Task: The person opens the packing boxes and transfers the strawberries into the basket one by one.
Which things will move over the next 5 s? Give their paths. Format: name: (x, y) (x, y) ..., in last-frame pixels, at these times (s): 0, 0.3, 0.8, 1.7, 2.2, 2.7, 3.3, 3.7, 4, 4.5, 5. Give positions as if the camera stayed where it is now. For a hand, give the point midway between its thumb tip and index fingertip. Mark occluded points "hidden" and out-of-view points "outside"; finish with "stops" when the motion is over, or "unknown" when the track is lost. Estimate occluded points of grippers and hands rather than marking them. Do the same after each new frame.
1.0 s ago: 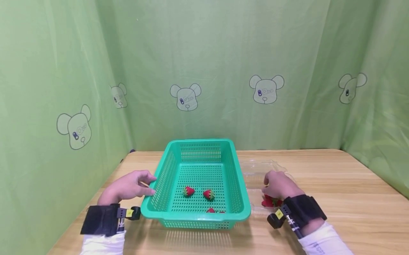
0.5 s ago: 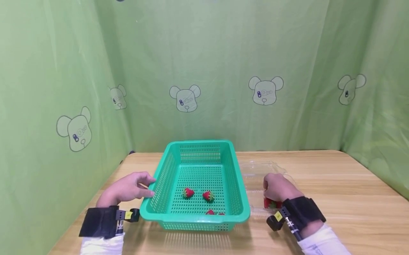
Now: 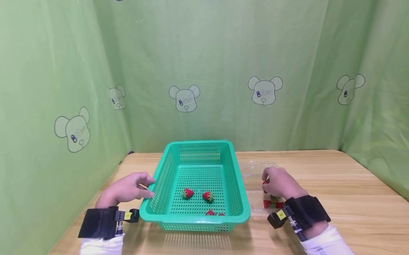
red strawberry: (266, 183) (263, 181) (261, 178) (258, 173) (257, 172) (256, 172) (253, 172) (251, 171) (248, 171) (245, 173) (244, 173)
right hand: (273, 185) (269, 179) (268, 175) (264, 171) (263, 170) (261, 170) (259, 170) (256, 170) (254, 171) (251, 171) (249, 172)

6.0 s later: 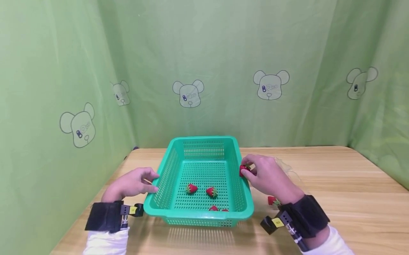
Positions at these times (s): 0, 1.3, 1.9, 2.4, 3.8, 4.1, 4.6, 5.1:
red strawberry: (244, 170) (239, 172) (229, 200) stops
red strawberry: (273, 200) (273, 200) (273, 200) (273, 200) (273, 200) (272, 201) (271, 200) (268, 194)
right hand: (250, 169) (244, 172) (248, 166) (261, 167) (278, 198) (279, 199) (276, 197) (274, 188)

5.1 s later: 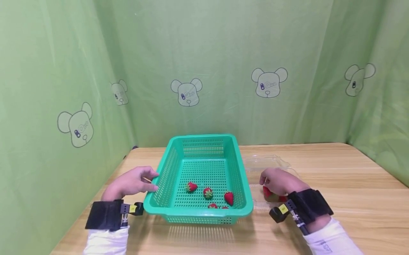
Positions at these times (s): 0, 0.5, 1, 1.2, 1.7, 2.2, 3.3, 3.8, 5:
red strawberry: (267, 191) (256, 197) (257, 193) (255, 195) (256, 193) (256, 185) (258, 179) (258, 176) (256, 170)
right hand: (273, 185) (267, 197) (267, 198) (266, 199) (266, 197) (264, 190) (263, 181) (263, 179) (261, 172)

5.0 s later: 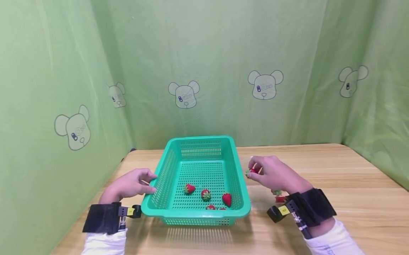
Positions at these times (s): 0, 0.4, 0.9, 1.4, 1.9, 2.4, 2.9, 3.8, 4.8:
red strawberry: (253, 171) (250, 171) (248, 170) (243, 169) (237, 170) (235, 172) (207, 161) stops
right hand: (258, 173) (256, 171) (254, 170) (248, 170) (243, 172) (241, 173) (245, 171) (269, 173) (286, 190)

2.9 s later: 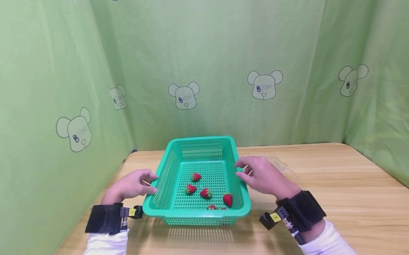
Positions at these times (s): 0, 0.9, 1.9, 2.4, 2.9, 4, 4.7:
red strawberry: (281, 199) (281, 199) (281, 199) (281, 199) hidden hidden (270, 169)
right hand: (246, 171) (269, 172) (286, 190) (287, 196) (290, 200) (281, 187) (273, 176)

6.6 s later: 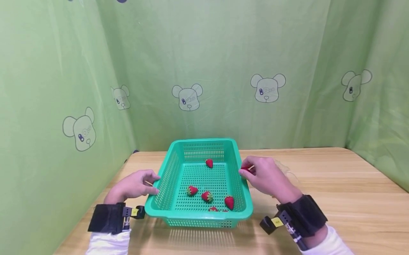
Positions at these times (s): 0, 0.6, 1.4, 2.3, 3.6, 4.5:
red strawberry: (247, 170) (241, 171) (214, 201) stops
red strawberry: (275, 193) (275, 193) (275, 193) (275, 193) (272, 190) (273, 177)
right hand: (250, 171) (244, 172) (252, 166) (277, 181) (281, 193) (278, 183)

